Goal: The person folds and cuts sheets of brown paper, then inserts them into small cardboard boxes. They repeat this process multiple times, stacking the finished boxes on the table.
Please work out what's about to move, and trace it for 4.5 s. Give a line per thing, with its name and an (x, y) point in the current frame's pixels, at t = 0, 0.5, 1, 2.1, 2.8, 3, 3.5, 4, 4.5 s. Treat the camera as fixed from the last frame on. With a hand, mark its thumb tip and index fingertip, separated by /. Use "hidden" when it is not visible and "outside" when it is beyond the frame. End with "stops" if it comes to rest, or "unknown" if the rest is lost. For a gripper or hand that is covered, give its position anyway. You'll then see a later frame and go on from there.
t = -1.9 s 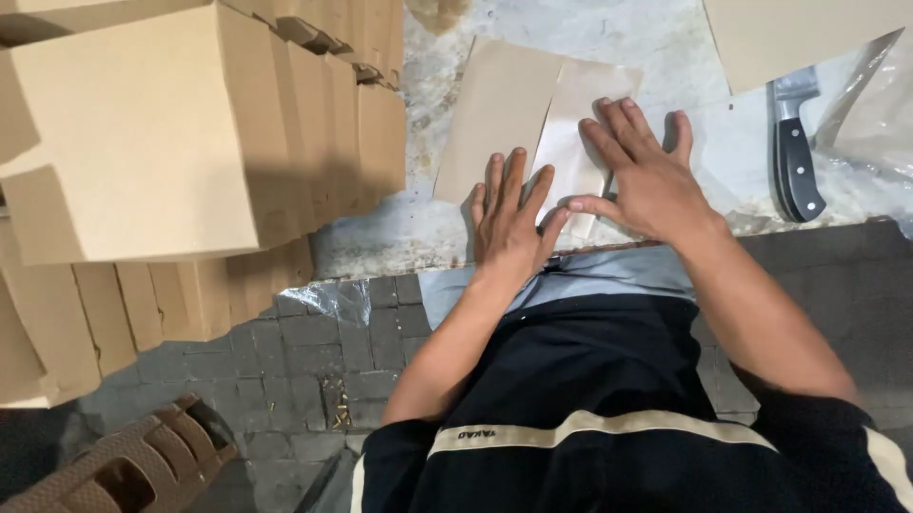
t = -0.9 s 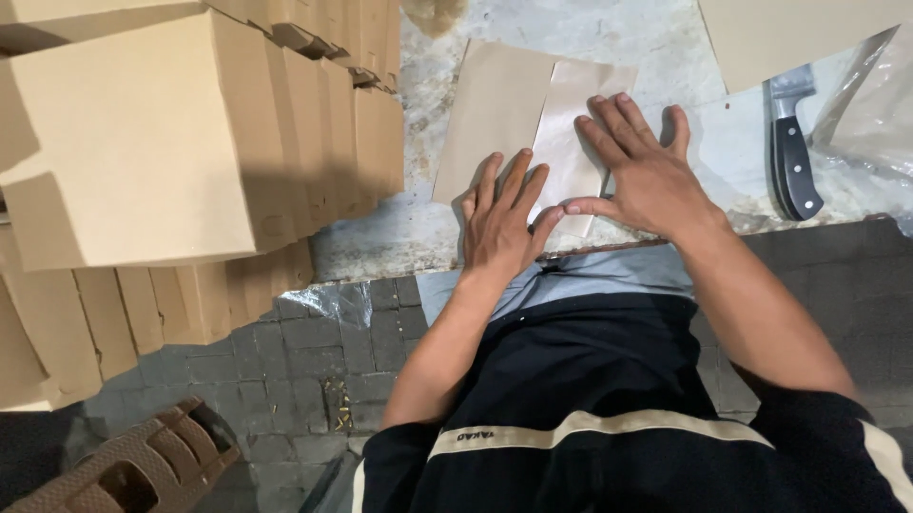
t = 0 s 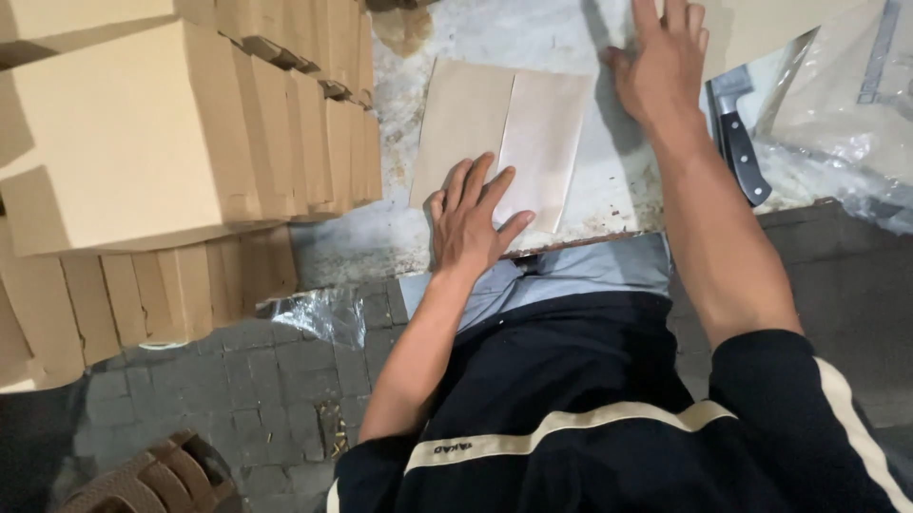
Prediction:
brown paper sheet: (502, 143) (499, 143) (491, 151) (501, 147) (519, 174) (521, 174) (522, 185) stops
black-handled kitchen knife: (730, 111) (730, 111) (733, 102) (652, 289) (622, 244) (629, 244) (639, 248) (633, 213) (635, 181)
left hand: (527, 210)/(513, 169) (527, 209)/(510, 167) (546, 212)/(509, 168) (555, 208)/(555, 198) (594, 196)/(573, 129) (595, 198)/(574, 129) (598, 211)/(580, 144) (600, 217)/(582, 149) (596, 221)/(579, 151)
right hand: (604, 49)/outside (543, 218)/(571, 138) (719, 164)/(761, 122) (679, 341)/(686, 325) (627, 289)/(633, 260) (631, 296)/(639, 265) (640, 306)/(651, 278) (634, 269)/(642, 238) (642, 247)/(652, 215)

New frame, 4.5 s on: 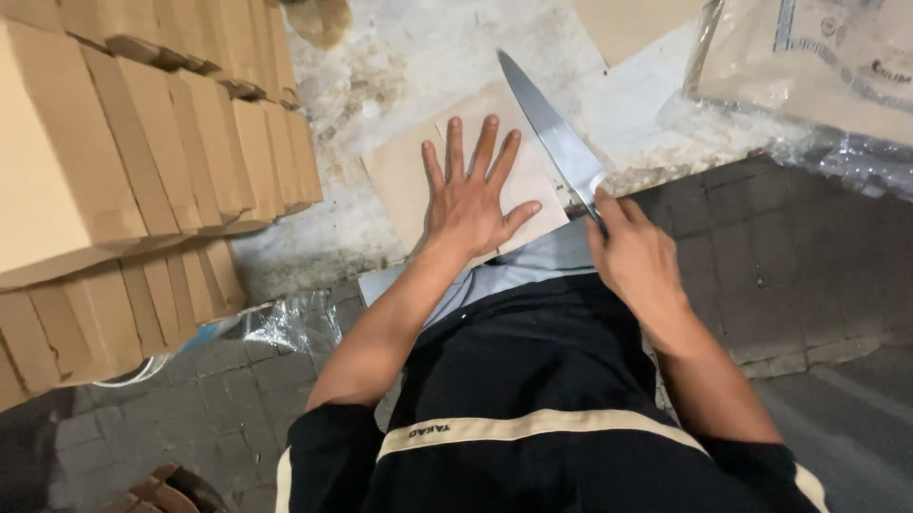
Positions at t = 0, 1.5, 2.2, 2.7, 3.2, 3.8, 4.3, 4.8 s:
brown paper sheet: (464, 174) (448, 126) (444, 150) (461, 153) (461, 155) (465, 170) (457, 170) (454, 169)
black-handled kitchen knife: (573, 160) (577, 73) stops
cut brown paper strip: hidden hidden (516, 130) outside (619, 15) stops
left hand: (540, 205)/(516, 136) (516, 194)/(505, 188) (451, 211)/(407, 179) (429, 221)/(396, 182) (477, 256)/(480, 240) (408, 209)/(391, 194) (397, 202)/(377, 186) (390, 194)/(373, 177)
right hand: (589, 225)/(595, 192) (553, 185)/(567, 152) (586, 169)/(599, 137) (729, 14)/outside (560, 226)/(533, 151) (535, 162)/(553, 159) (528, 153)/(555, 161) (526, 153)/(556, 163)

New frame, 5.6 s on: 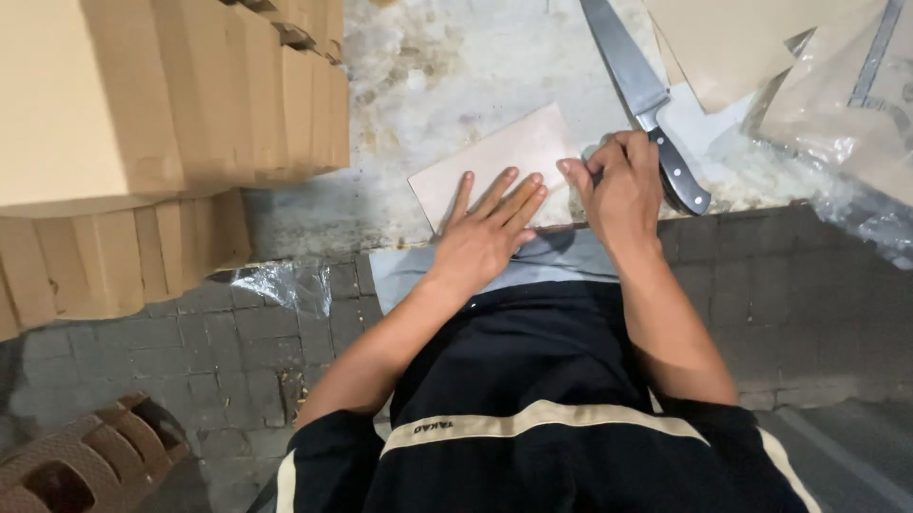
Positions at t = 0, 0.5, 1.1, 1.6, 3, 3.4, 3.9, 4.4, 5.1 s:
brown paper sheet: (496, 171) (491, 173) (481, 179) (475, 177) (510, 173) (511, 170) (505, 168) (532, 200) (536, 194)
black-handled kitchen knife: (643, 94) (643, 94) (643, 94) (643, 94) (605, 293) (580, 257) (573, 238) (596, 258) (581, 245)
left hand: (534, 235)/(543, 191) (462, 267)/(475, 237) (449, 276)/(455, 248) (458, 279)/(461, 252) (525, 240)/(520, 231) (555, 206)/(537, 148) (557, 215)/(533, 149) (574, 252)/(562, 185) (552, 176)/(557, 118)
right hand: (565, 167)/(598, 173) (563, 167)/(600, 174) (528, 186)/(576, 148) (532, 172)/(578, 123) (635, 347)/(639, 325) (592, 312)/(598, 287) (580, 283)/(585, 252) (597, 313)/(608, 283) (571, 300)/(586, 280)

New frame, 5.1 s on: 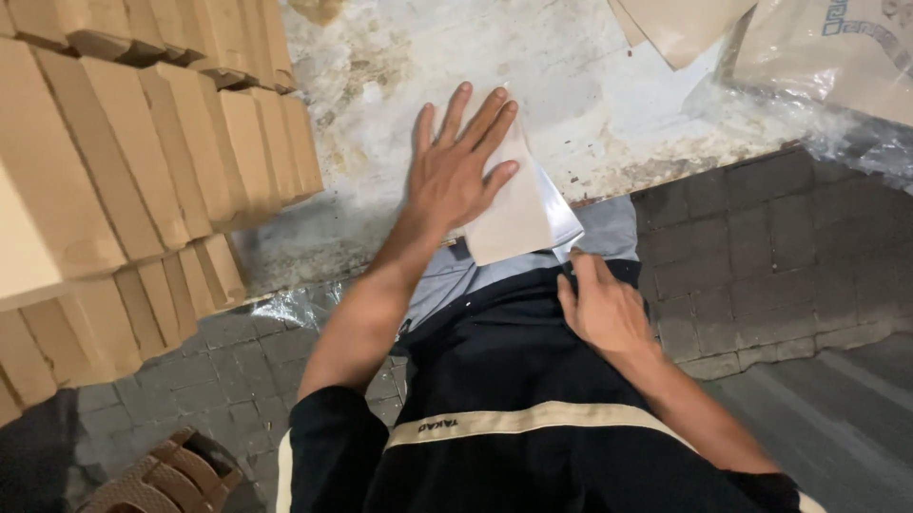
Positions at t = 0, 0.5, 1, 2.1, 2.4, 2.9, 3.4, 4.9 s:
brown paper sheet: (496, 185) (513, 192) (518, 191) (505, 122) stops
black-handled kitchen knife: (564, 225) (583, 217) (582, 203) (587, 67) (588, 82) stops
cut brown paper strip: hidden hidden hidden (498, 76) (471, 114) (455, 153) (429, 129) (537, 137)
small cardboard box: hidden hidden hidden outside outside outside (524, 187) (442, 181)
left hand: (517, 162)/(512, 102) (532, 171)/(517, 112) (534, 172)/(519, 112) (422, 42)/(430, 35) (393, 101)/(389, 89) (446, 187)/(381, 136) (523, 285)/(515, 211) (305, 116)/(354, 111)
right hand: (561, 283)/(574, 260) (574, 276)/(583, 247) (581, 268)/(593, 246) (603, 143)/(629, 88) outside outside (576, 210)/(604, 132) (563, 125)/(555, 117)

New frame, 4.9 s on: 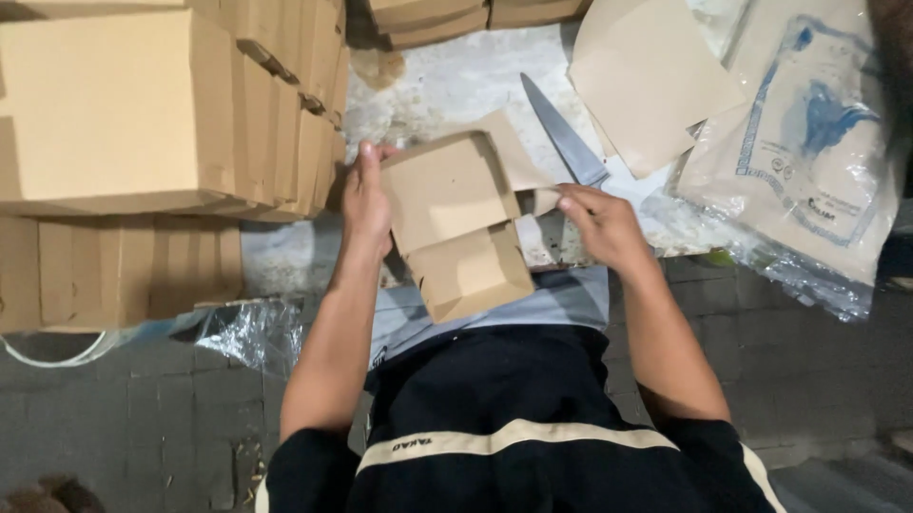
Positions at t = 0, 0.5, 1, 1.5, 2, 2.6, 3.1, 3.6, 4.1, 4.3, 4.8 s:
cut brown paper strip: (542, 200) (648, 152) (476, 233) (464, 242) (467, 242) (469, 237) hidden hidden hidden hidden hidden
small cardboard box: (454, 225) (465, 189) (462, 196) (462, 196) (466, 198) (467, 188) (471, 230) (479, 240) outside outside (82, 11)
left hand: (364, 146)/(398, 154) (397, 94)/(413, 113) (392, 227)/(387, 205) (451, 298)/(444, 279) (446, 290)/(441, 269) (404, 161)/(381, 132) (459, 298)/(455, 256) (447, 295)/(445, 274) (402, 356)/(381, 349) (405, 366)/(412, 346) (450, 328)/(452, 313)
right hand: (558, 199)/(552, 193) (735, 201)/(732, 177) (540, 262)/(520, 246) (501, 289)/(502, 248) (495, 288)/(515, 258) (508, 275)/(553, 230) (529, 256)/(551, 208) (521, 247)/(527, 220) (425, 46)/(431, 19) outside (380, 67)/(404, 92)

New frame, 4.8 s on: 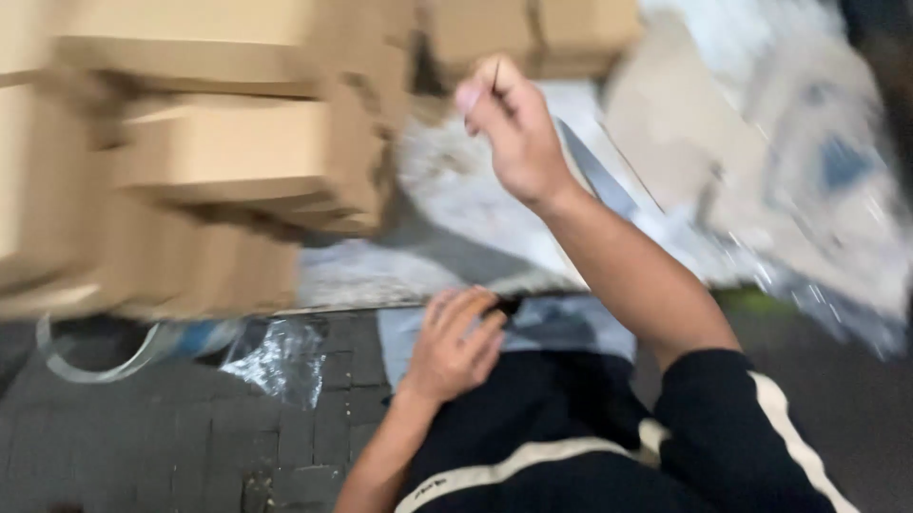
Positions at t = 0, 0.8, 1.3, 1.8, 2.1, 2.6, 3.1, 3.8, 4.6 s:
cut brown paper strip: (660, 134) (660, 134) (680, 130) (720, 143) (670, 195) (583, 222) (571, 231) (537, 259) (546, 255)
small cardboard box: (482, 29) (485, 33) (523, 99) (551, 212) (559, 212) (547, 193) (547, 193) (536, 212) (554, 228)
left hand: (499, 333)/(501, 317) (499, 70)/(512, 10) (528, 115)/(524, 78) (557, 149)/(555, 145) (584, 170)/(568, 106) (520, 249)/(520, 251) (502, 278)/(512, 273) (498, 301)/(499, 297) (500, 216)/(494, 182)
right hand: (463, 89)/(479, 110) (637, 277)/(649, 255) (665, 200)/(695, 169) (738, 198)/(753, 172) (746, 241)/(746, 210) (656, 237)/(639, 235) (621, 262)/(610, 240) (573, 283)/(591, 267) (580, 288)/(641, 238)

